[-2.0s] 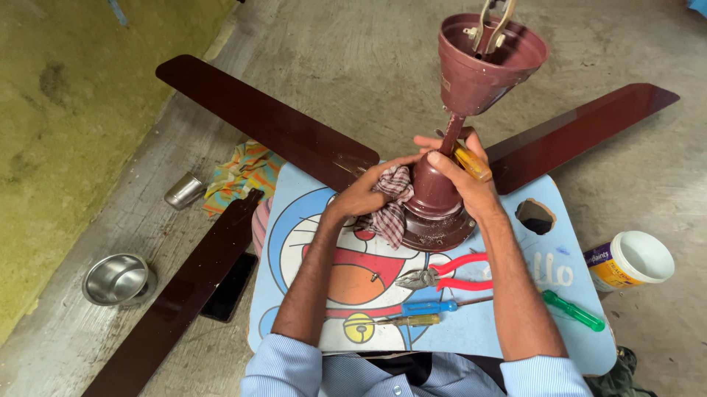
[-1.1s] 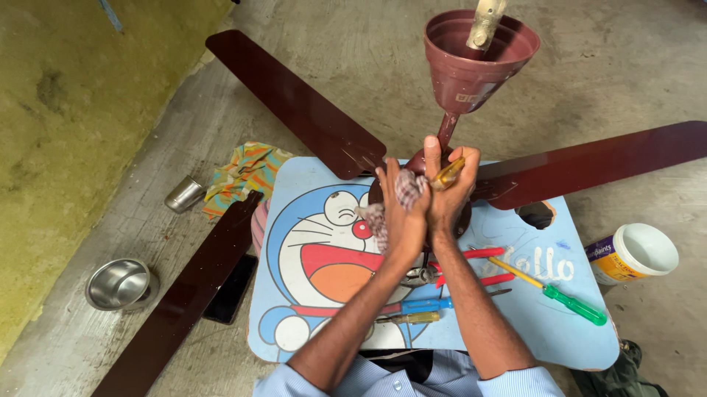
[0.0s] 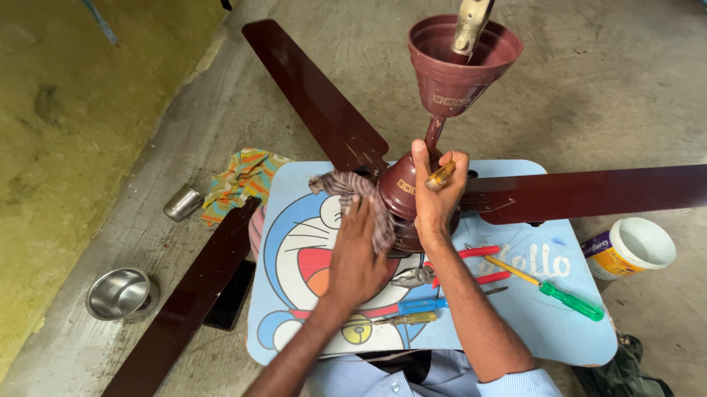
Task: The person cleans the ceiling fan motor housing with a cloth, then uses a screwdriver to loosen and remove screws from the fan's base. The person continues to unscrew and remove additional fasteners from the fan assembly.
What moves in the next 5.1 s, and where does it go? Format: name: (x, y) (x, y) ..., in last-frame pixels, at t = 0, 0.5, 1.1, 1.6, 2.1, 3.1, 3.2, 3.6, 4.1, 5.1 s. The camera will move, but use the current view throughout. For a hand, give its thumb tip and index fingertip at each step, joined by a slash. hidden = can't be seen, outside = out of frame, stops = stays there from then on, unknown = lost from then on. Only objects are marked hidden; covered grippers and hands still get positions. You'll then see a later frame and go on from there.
maroon ceiling fan: (411, 193) (405, 193) (402, 195) stops
checkered cloth: (357, 201) (376, 235) (387, 241) (346, 251) (347, 215) (388, 247) (384, 248) (351, 228) (341, 198) (342, 203)
amber-handled screwdriver: (442, 175) (439, 174) (438, 178) (442, 176) (426, 178) (436, 168) (433, 171) (438, 170) (497, 230) (442, 267)
left hand: (385, 246)/(370, 202) (430, 280)/(426, 235) (409, 282)/(426, 237) (335, 284)/(341, 264) (362, 236)/(345, 202) (412, 285)/(425, 244) (407, 286)/(420, 244) (354, 260)/(347, 227) (351, 194)/(338, 179) (343, 201)/(336, 188)
right hand: (418, 147)/(438, 164) (411, 150)/(438, 165) (404, 157)/(430, 167) (408, 159)/(416, 162) (394, 154)/(424, 167) (402, 142)/(434, 155) (401, 143)/(434, 156) (402, 144)/(432, 158) (485, 187)/(476, 197) (414, 256)/(420, 260)

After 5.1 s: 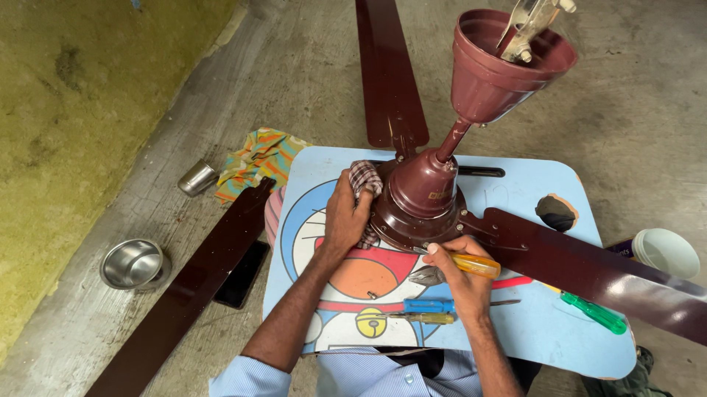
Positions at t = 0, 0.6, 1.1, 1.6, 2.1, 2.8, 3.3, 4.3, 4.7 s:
amber-handled screwdriver: (464, 262) (463, 261) (466, 263) (465, 261) (466, 261) (465, 259) (465, 261) (467, 256) (490, 256)
right hand: (435, 249)/(440, 254) (434, 251)/(440, 252) (437, 249)/(442, 255) (437, 249)/(443, 255) (436, 248)/(442, 256) (434, 245)/(438, 252) (435, 248)/(440, 255) (437, 239)/(441, 252) (461, 239)/(467, 234)

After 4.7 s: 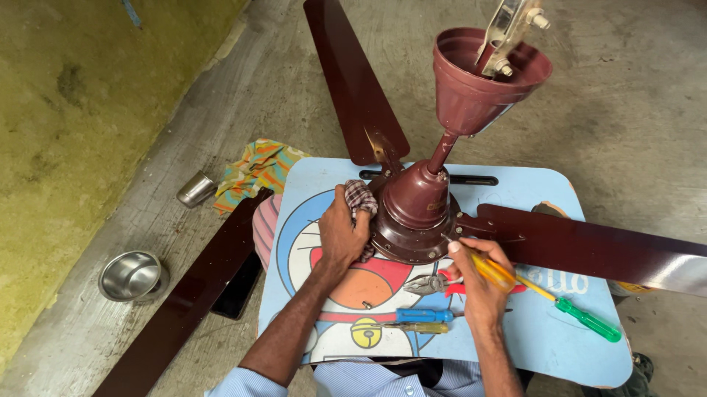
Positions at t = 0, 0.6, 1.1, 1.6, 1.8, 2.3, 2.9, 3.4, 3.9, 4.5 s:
checkered cloth: (360, 205) (374, 213) stops
amber-handled screwdriver: (485, 266) (468, 272) (468, 277) (468, 278) (469, 278) (468, 275) (470, 277) (468, 279) (470, 279) (474, 271)
left hand: (362, 208)/(350, 191) (376, 223)/(367, 206) (381, 227)/(371, 209) (386, 230)/(373, 207) (386, 230)/(372, 205) (386, 230)/(372, 204) (385, 229)/(371, 206) (385, 229)/(373, 207) (385, 229)/(373, 206) (379, 223)/(368, 209)
right hand: (456, 249)/(461, 244) (446, 259)/(461, 249) (445, 266)/(463, 262) (444, 265)/(463, 260) (444, 265)/(462, 260) (444, 264)/(462, 261) (444, 265)/(461, 261) (443, 266)/(460, 262) (443, 265)/(461, 261) (451, 257)/(469, 255)

